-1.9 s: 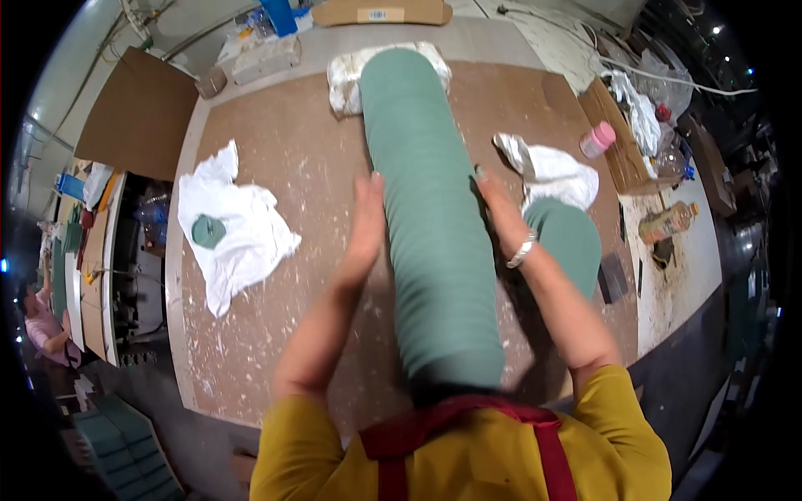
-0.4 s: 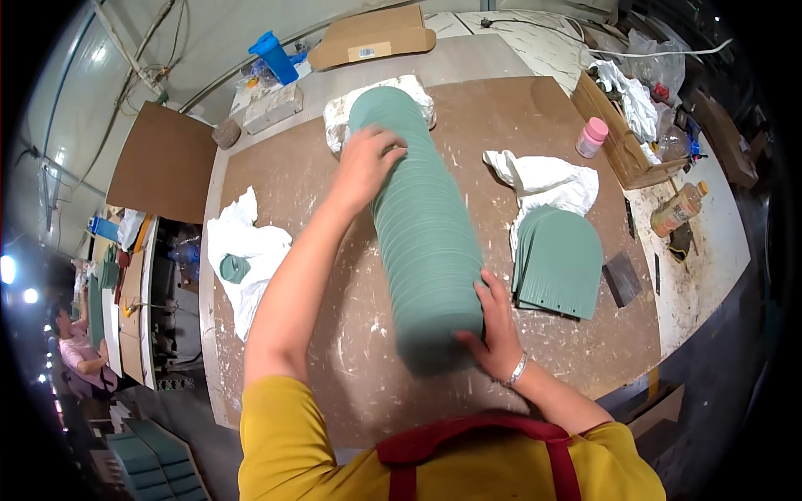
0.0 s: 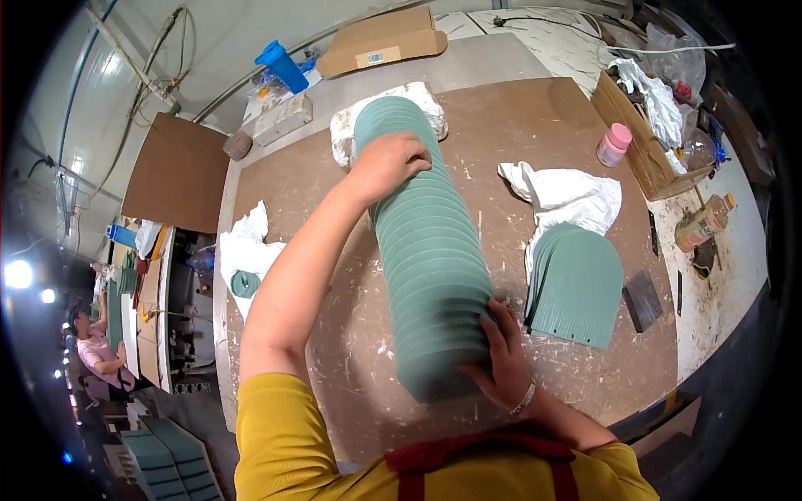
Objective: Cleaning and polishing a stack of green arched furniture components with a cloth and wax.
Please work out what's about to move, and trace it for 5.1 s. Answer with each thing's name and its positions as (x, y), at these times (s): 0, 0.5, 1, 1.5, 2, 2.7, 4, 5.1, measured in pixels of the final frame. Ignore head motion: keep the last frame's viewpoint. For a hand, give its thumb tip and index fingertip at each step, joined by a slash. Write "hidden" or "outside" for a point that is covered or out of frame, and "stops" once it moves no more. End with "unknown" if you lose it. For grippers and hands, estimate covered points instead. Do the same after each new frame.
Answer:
crumpled white cloth: (566, 199) (566, 199) (566, 199) (566, 199) (566, 199) (566, 199) (477, 66) (495, 142)
left hand: (425, 164)/(424, 160) (390, 111)/(385, 110) (350, 122)/(353, 127) (353, 290)/(360, 281) (350, 146)/(346, 150) (330, 125)/(329, 140) (376, 183)/(358, 154) (393, 182)/(373, 153)
right hand: (462, 367)/(481, 319) (458, 372)/(480, 322) (458, 369)/(479, 321) (522, 360)/(549, 318) (580, 323)/(594, 294) (585, 323)/(595, 293) outside (515, 140)/(510, 138)

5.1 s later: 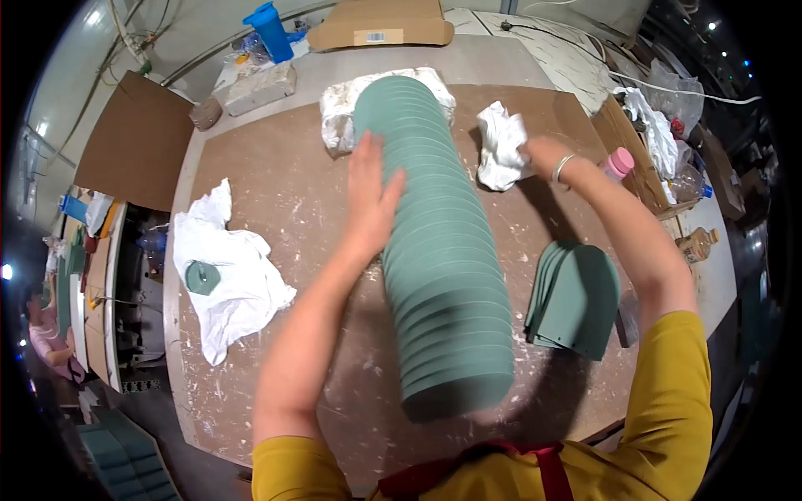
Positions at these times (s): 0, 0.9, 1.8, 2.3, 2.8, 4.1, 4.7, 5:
small stack of green arched panels: (574, 299) (574, 299) (543, 271) (536, 268) (550, 272) (587, 294) stops
small jar with pink lid: (618, 164) (618, 164) (618, 164) (612, 165) (602, 162) (620, 233) stops
clear plastic bottle with blue cap: (688, 183) (688, 183) (688, 183) hidden hidden (686, 176) (695, 164) (692, 168)
left hand: (398, 173)/(376, 137) (582, 268)/(546, 205) (532, 277)/(501, 258) (524, 278)/(493, 261) (536, 283)/(504, 264) (649, 240)/(655, 216) (663, 160)/(667, 145) (633, 120)/(635, 111)
right hand: (521, 146)/(513, 143) (601, 330)/(604, 308) (560, 293)/(563, 268) (614, 176)/(617, 159) (601, 158)/(599, 148) (705, 199)/(710, 179) (714, 174)/(713, 165) (710, 180)/(710, 168)

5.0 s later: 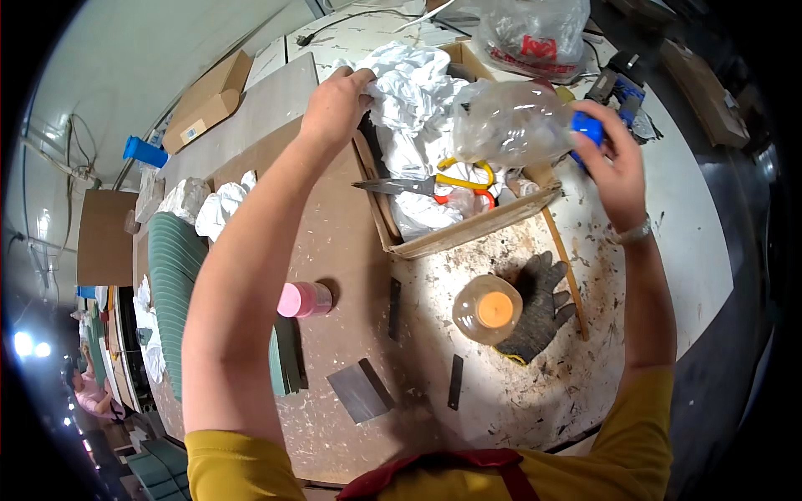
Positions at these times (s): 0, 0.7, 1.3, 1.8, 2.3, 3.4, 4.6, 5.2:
clear plastic bottle with blue cap: (520, 125) (543, 112) (500, 168) (496, 162) stops
scissors with red and yellow handles: (439, 185) (462, 170) (454, 154) (454, 154) (454, 154) (454, 154) hidden hidden
small white sanding block: hidden hidden hidden hidden hidden (360, 367) outside (342, 473)
left hand: (370, 106)/(377, 86) (402, 138)/(421, 126) (410, 122)/(413, 112) (404, 178)/(413, 154) (417, 229)/(421, 231) (339, 378)/(332, 342) (356, 499)/(363, 491) (308, 465)/(335, 456)
right hand: (576, 135)/(575, 106) (609, 126)/(601, 104) (541, 170)/(539, 137) (440, 217)/(414, 216) (430, 180)/(409, 168) (478, 371)/(471, 348) outside/(405, 499) outside/(370, 494)

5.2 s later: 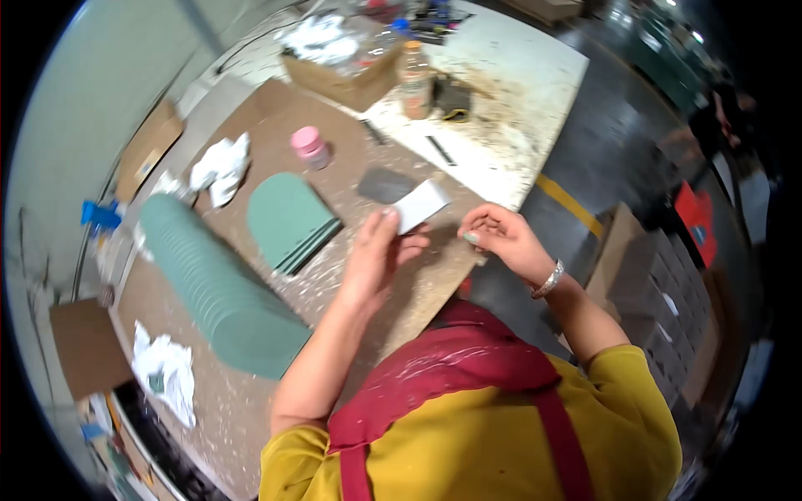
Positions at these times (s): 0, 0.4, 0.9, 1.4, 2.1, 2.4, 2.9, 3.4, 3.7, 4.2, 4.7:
small white sanding block: (420, 207) (407, 229) (424, 236) (444, 187) (414, 174) (383, 201) (366, 306) (229, 420) (176, 370) (178, 351) (167, 379)
left hand: (389, 214)/(404, 210) (384, 245)/(403, 251) (392, 238)/(390, 248) (313, 152)/(310, 149) (357, 146)/(341, 140) (363, 206)/(361, 202) (167, 359)/(167, 356) (191, 405)/(185, 400) (189, 407)/(185, 404) (202, 410)/(198, 406) (202, 417)/(198, 406)
right hand: (466, 241)/(459, 224) (407, 250)/(403, 213) (428, 253)/(430, 226) (456, 176)/(430, 196) (423, 188)/(414, 175) (394, 209)/(385, 203) (369, 317)/(357, 308) (229, 428)/(229, 415) (174, 373)/(181, 366) (176, 355)/(183, 343) (172, 387)/(175, 368)

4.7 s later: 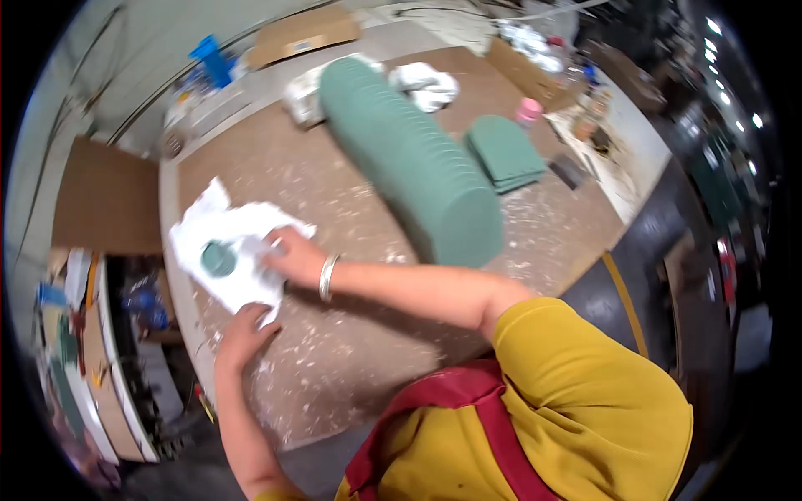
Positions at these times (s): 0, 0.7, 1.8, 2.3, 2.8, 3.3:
small stack of green arched panels: (504, 153) (504, 153) (539, 222) (543, 218) (543, 219) (536, 220)
small white sanding block: (257, 250) (347, 300) (349, 286) stops
left hand: (276, 321)/(269, 306) (332, 286)/(319, 273) (531, 253)/(502, 238) (550, 256)/(506, 225) (538, 254)/(506, 233) (528, 262)/(500, 245)
right hand: (263, 264)/(272, 244) (544, 149)/(543, 142) (560, 233)/(553, 218) stops

